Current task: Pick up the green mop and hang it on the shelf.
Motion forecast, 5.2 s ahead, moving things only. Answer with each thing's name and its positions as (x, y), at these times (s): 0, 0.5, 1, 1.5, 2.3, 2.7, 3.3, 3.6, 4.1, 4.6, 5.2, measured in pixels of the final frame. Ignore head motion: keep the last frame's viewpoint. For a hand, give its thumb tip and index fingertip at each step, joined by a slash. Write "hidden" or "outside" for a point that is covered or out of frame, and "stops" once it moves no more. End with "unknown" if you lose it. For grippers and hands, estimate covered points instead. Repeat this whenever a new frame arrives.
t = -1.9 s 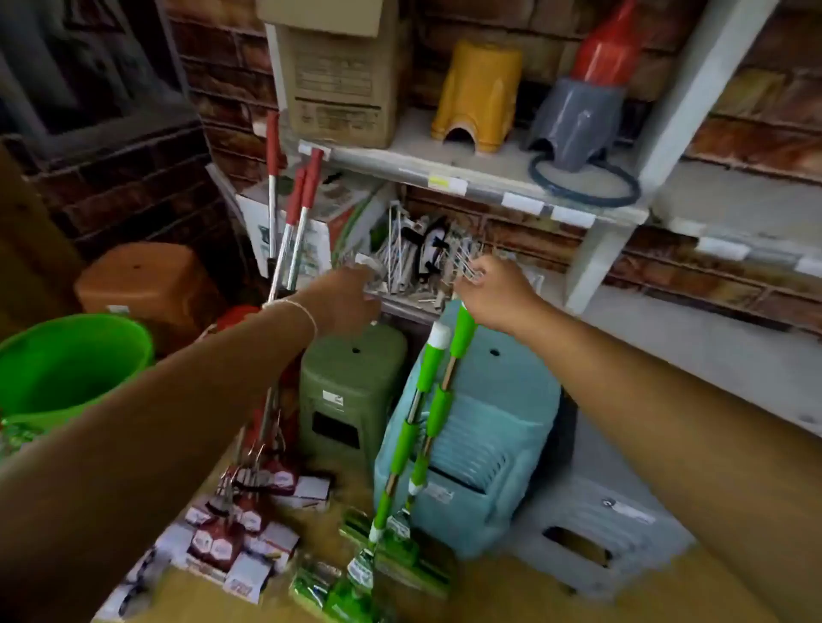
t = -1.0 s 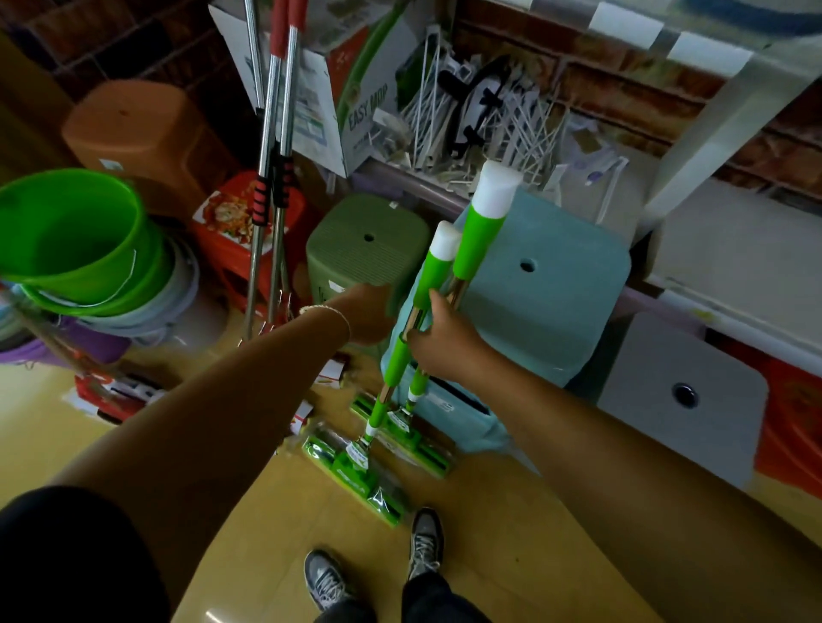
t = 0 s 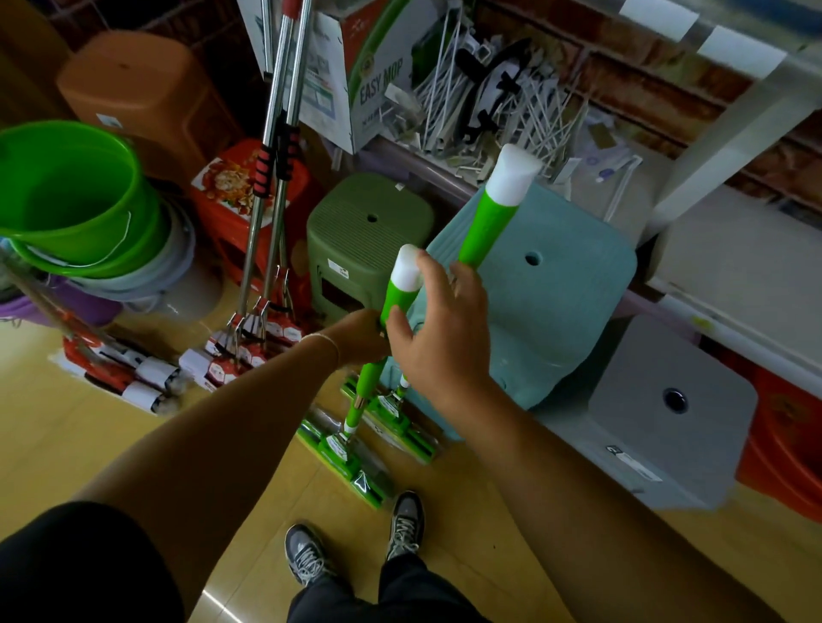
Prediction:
green sponge mop: (370, 376) (360, 406) (285, 469) (1, 569) outside outside hidden hidden hidden hidden hidden
left hand: (390, 342)/(383, 346) (377, 381)/(376, 381) (274, 452)/(275, 446) outside outside unknown
right hand: (398, 309)/(417, 258) (363, 363)/(378, 363) (215, 452)/(241, 429) outside unknown

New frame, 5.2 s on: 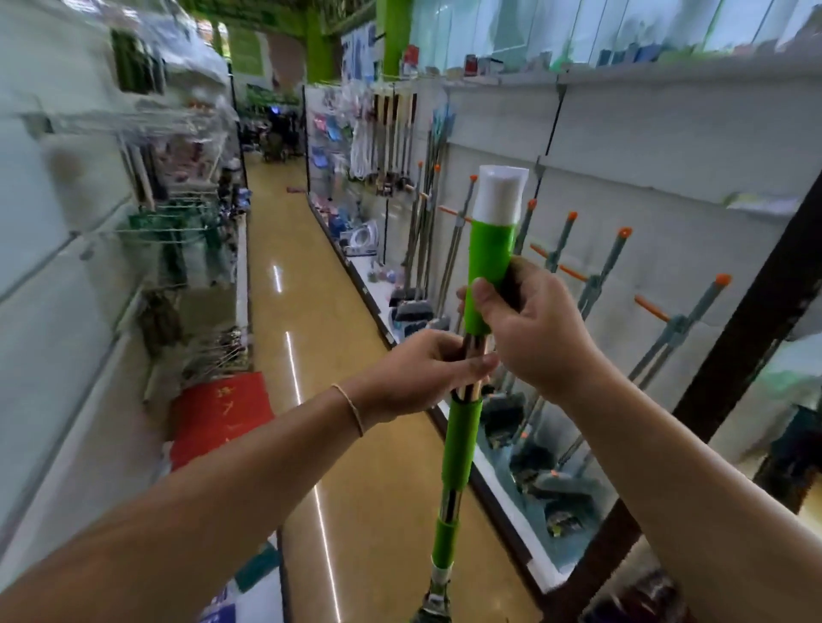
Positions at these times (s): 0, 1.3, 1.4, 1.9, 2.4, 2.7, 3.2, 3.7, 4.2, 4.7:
green sponge mop: (460, 443) (321, 279) (303, 282) (204, 254) (125, 215) (69, 180) outside outside outside outside
left hand: (491, 358)/(486, 374) (281, 221)/(288, 228) (265, 220)/(267, 227) (156, 155)/(111, 192) outside outside outside outside outside outside
right hand: (470, 282)/(466, 280) (259, 166)/(253, 178) (237, 158)/(225, 166) (75, 74)/(83, 96) outside outside outside unknown

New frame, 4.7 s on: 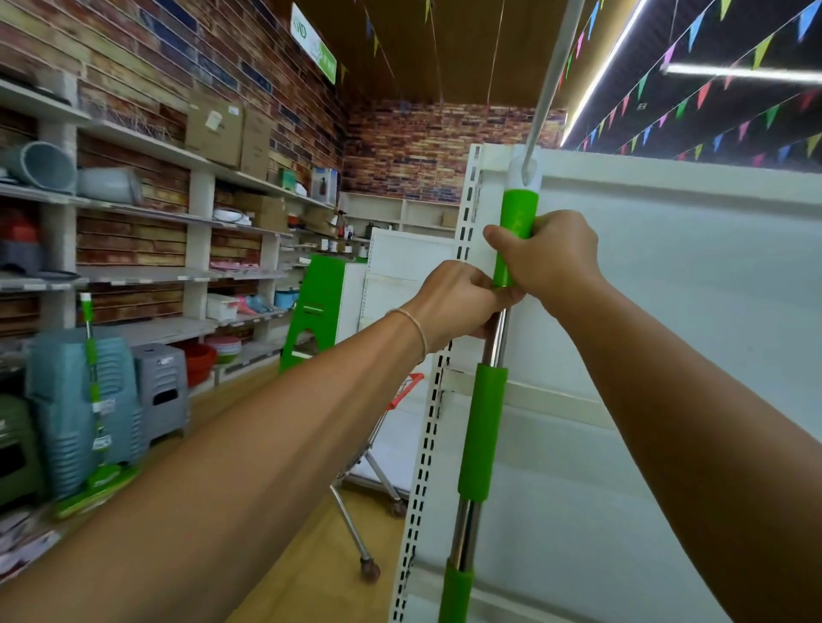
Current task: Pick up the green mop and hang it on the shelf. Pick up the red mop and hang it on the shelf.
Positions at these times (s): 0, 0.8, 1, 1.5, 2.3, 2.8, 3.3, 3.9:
left hand: (519, 292)/(497, 312) (3, 424)/(23, 396) outside outside (14, 349)/(10, 335) (54, 309)/(54, 299) (108, 307)/(108, 302) (171, 293)/(171, 287)
right hand: (486, 222)/(512, 249) (164, 360)/(203, 321) (57, 383)/(105, 341) outside/(31, 352) (85, 336)/(103, 321) (106, 303)/(121, 294) (148, 295)/(161, 288) (202, 288)/(210, 281)

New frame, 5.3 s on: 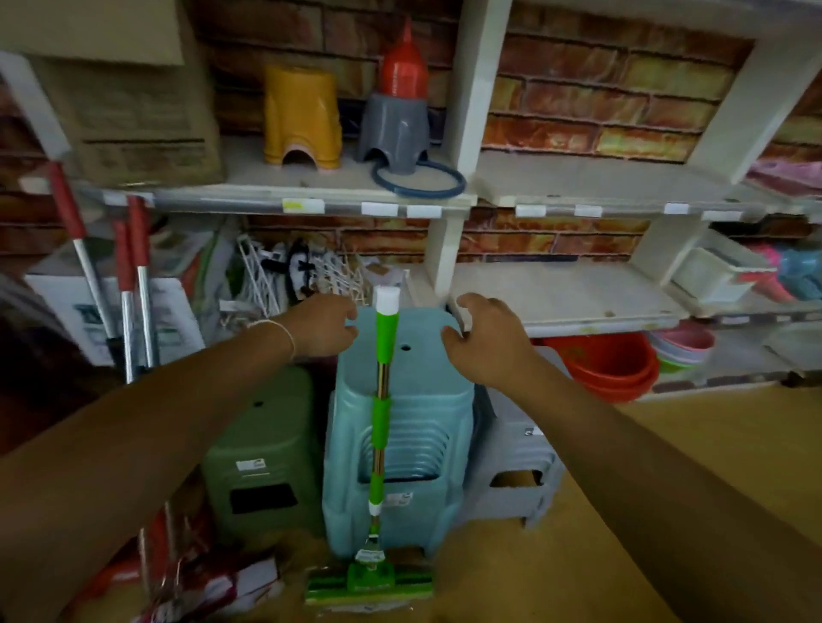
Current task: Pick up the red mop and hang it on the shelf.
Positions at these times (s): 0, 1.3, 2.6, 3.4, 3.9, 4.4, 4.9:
green sponge mop: (380, 421) (384, 433) (344, 516) outside hidden hidden hidden
left hand: (356, 330)/(350, 325) (396, 378)/(392, 382) (351, 476)/(349, 479) unknown
right hand: (444, 329)/(462, 306) (379, 332)/(393, 329) (325, 461)/(342, 453) unknown

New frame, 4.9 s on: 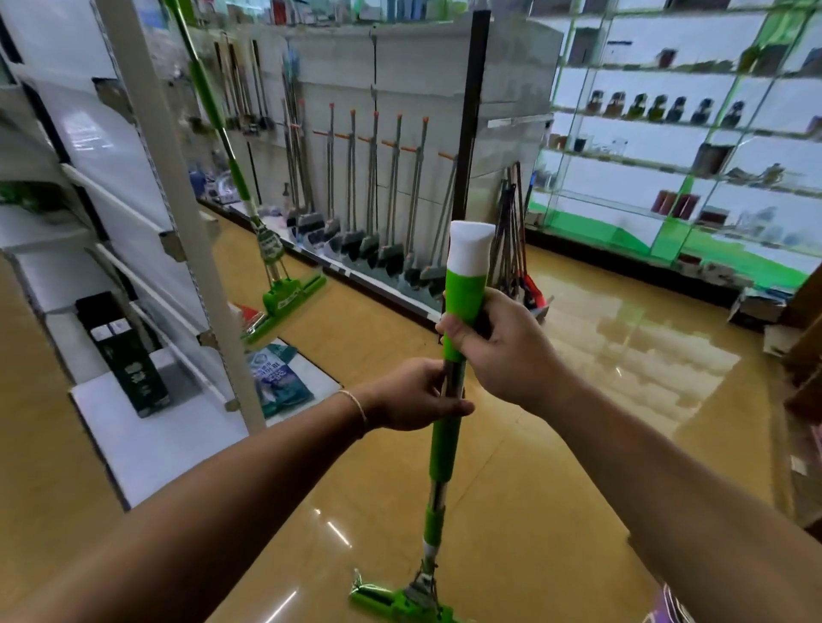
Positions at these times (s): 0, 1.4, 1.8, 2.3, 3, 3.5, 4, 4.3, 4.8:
green sponge mop: (444, 447) (438, 210) (425, 192) (393, 171) (333, 151) (305, 138) (288, 135) (281, 121) (267, 101)
left hand: (474, 402)/(461, 395) (451, 200)/(447, 203) (434, 184)/(429, 190) (401, 165)/(398, 167) (331, 146)/(327, 149) (293, 129)/(285, 137) (262, 119)/(262, 124) (250, 97)/(258, 96) (244, 62)/(239, 61)
right hand: (439, 316)/(444, 314) (439, 160)/(440, 157) (420, 150)/(418, 144) (388, 135)/(387, 127) (316, 116)/(316, 111) (285, 99)/(282, 103) (262, 87)/(260, 89) (249, 58)/(251, 63) (240, 20)/(238, 25)

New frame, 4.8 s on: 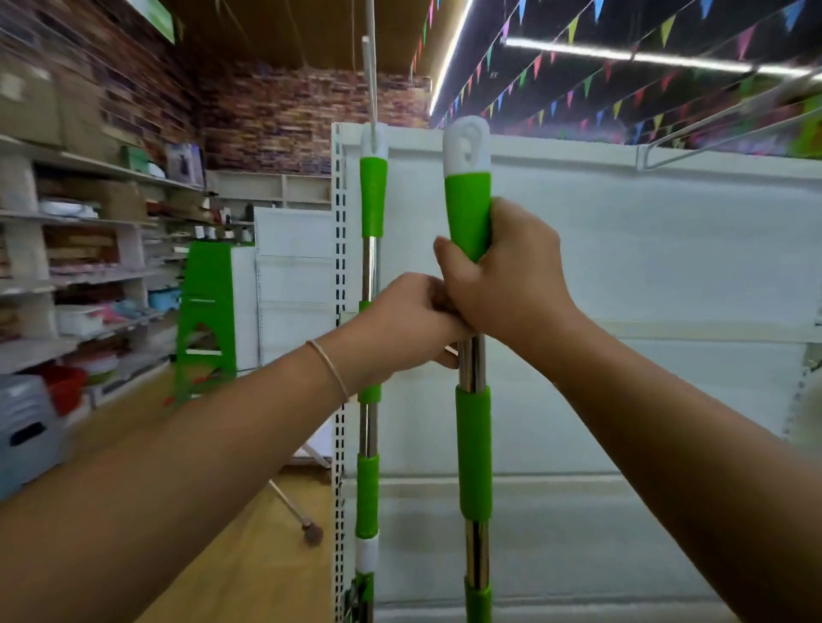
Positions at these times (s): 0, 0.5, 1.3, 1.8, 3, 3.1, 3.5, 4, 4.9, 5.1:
green sponge mop: (474, 452) (441, 411) (401, 396) (390, 387) (385, 373) (388, 366) (385, 362) (379, 360) stops
left hand: (468, 330)/(473, 328) (418, 275)/(437, 275) (395, 295)/(393, 286) (392, 284)/(398, 282) (389, 282)/(393, 282) (392, 279)/(392, 283) (395, 276)/(382, 293) (377, 307)/(380, 286) (239, 512)/(238, 457) (126, 551)/(118, 494)
right hand: (443, 235)/(474, 246) (390, 160)/(424, 176) (343, 155)/(382, 184) (341, 148)/(385, 183) (354, 176)/(371, 202) (355, 180)/(371, 205) (355, 187)/(370, 204) (352, 194)/(371, 215) (293, 354)/(297, 320) (214, 402)/(220, 371)

